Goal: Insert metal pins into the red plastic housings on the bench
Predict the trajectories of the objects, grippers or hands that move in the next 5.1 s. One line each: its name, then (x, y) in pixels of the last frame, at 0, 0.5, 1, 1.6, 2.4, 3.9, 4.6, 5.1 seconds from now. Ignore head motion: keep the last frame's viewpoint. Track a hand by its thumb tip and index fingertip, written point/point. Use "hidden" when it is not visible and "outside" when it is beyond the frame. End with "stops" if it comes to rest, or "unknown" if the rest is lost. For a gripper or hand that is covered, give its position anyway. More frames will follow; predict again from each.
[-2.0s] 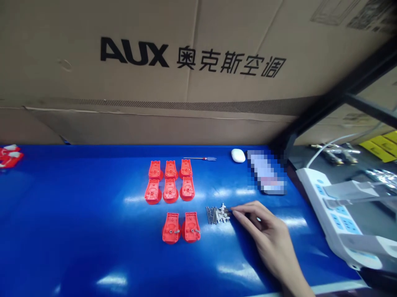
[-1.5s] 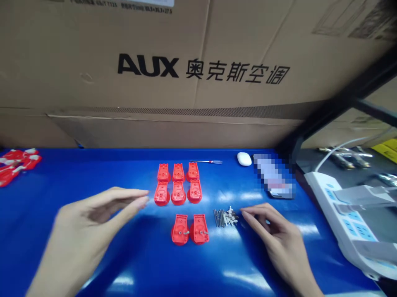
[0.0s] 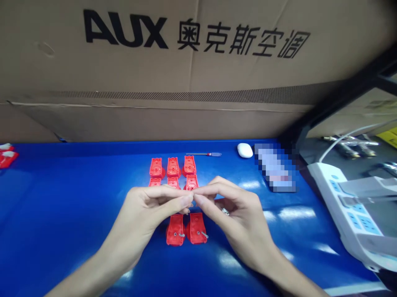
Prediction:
thin metal pin: (204, 235) (204, 235) (204, 235) (204, 235) (201, 233) (212, 213) (210, 213) (209, 210)
left hand: (192, 199)/(193, 200) (187, 210)/(190, 202) (180, 203)/(178, 193) (166, 202)/(184, 192) (193, 244)/(204, 201) (192, 238)/(203, 206) stops
right hand: (197, 199)/(189, 197) (214, 187)/(211, 186) (207, 191)/(208, 195) (209, 243)/(199, 237) (203, 239)/(206, 238) (210, 205)/(211, 210) (210, 205)/(210, 208) (205, 213)/(205, 204)

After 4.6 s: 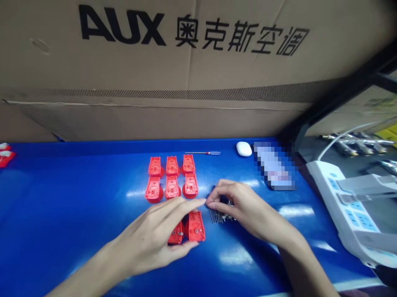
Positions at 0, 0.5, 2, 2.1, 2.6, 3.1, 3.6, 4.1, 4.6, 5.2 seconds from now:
thin metal pin: (181, 234) (181, 234) (181, 234) (181, 234) (181, 234) (181, 234) (181, 234) (181, 230) (187, 225) (205, 213)
left hand: (190, 237)/(202, 204) (191, 238)/(203, 203) (193, 238)/(201, 199) (192, 238)/(201, 199) (190, 242)/(199, 198) (175, 243)/(194, 198) (174, 235)/(193, 199) stops
right hand: (209, 203)/(209, 207) (203, 212)/(204, 203) (203, 221)/(205, 226) (209, 205)/(211, 211) (212, 208)/(215, 213) (213, 206)/(214, 211) (188, 234)/(188, 224) (183, 238)/(184, 237) (195, 224)/(190, 224) (204, 208)/(205, 214)

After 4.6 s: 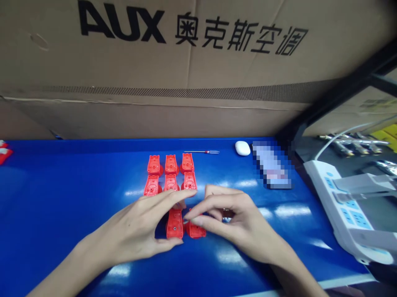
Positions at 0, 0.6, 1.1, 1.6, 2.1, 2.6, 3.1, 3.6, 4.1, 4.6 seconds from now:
red plastic housing: (196, 229) (196, 229) (196, 229) (196, 229) (196, 229) (196, 229) (196, 229) (196, 229) (197, 222) (208, 218)
thin metal pin: (185, 222) (203, 210) (204, 209) (206, 210) (206, 210) (206, 210) (206, 210) (206, 210) hidden hidden
left hand: (174, 234)/(192, 196) (171, 235)/(192, 196) (172, 234)/(193, 196) (172, 235)/(192, 197) (174, 233)/(192, 195) (168, 229)/(192, 188) (173, 233)/(193, 189) (173, 233)/(192, 190) (173, 232)/(191, 189) (172, 228)/(194, 195)
right hand: (194, 221)/(188, 221) (203, 206)/(203, 213) (205, 214)/(203, 206) (206, 211)/(204, 204) (186, 224)/(187, 226) (180, 225)/(180, 232) (213, 191)/(213, 196) (211, 207)/(213, 212) (202, 229)/(201, 209) (210, 231)/(204, 203)

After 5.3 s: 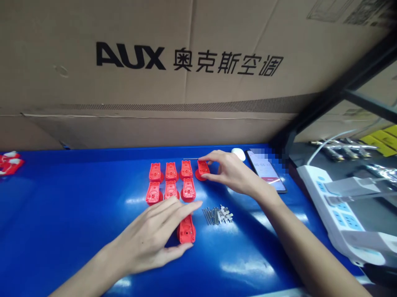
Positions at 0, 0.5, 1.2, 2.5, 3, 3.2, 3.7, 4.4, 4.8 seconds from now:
red plastic housing: (186, 230) (189, 227) (189, 229) (189, 231) (189, 231) (189, 230) (211, 191) (204, 190) (205, 190)
right hand: (202, 174)/(199, 162) (204, 179)/(199, 162) (202, 177)/(198, 161) (219, 220)/(208, 210) (200, 239)/(191, 211) (192, 251)/(185, 214) (210, 201)/(207, 180) (207, 197)/(202, 179) (208, 198)/(202, 178)

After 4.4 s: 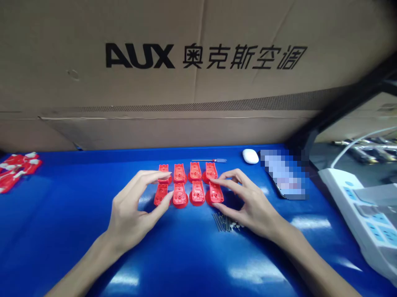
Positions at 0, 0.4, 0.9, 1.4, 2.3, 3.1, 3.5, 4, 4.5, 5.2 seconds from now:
red plastic housing: (164, 169) (164, 169) (164, 169) (164, 169) (161, 178) (161, 237) (178, 232) (184, 230) (185, 226) (185, 226)
red plastic housing: (161, 194) (161, 194) (161, 194) (161, 194) (159, 200) (196, 235) (203, 229) (206, 230) (207, 224) (207, 224)
left hand: (168, 193)/(169, 177) (161, 188)/(163, 179) (159, 181)/(161, 178) (161, 179)/(167, 167) (158, 179)/(167, 169) (165, 244)/(170, 226) (185, 245)/(189, 231) (186, 243)/(196, 212) (186, 236)/(198, 209) (188, 237)/(198, 207)
right hand: (218, 201)/(212, 181) (218, 201)/(212, 181) (220, 203)/(215, 182) (220, 202)/(216, 177) (162, 229)/(154, 210) (210, 259)/(190, 251) (208, 247)/(198, 234) (212, 244)/(204, 218) (212, 237)/(205, 211) (231, 227)/(226, 209)

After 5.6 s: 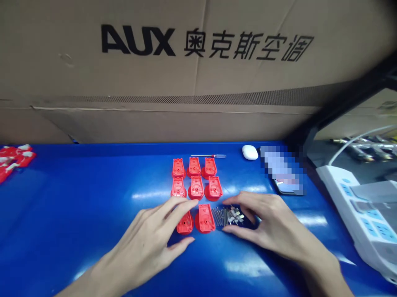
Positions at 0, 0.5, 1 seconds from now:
right hand: (226, 228)/(223, 205) (219, 232)/(213, 211) (218, 230)/(213, 213)

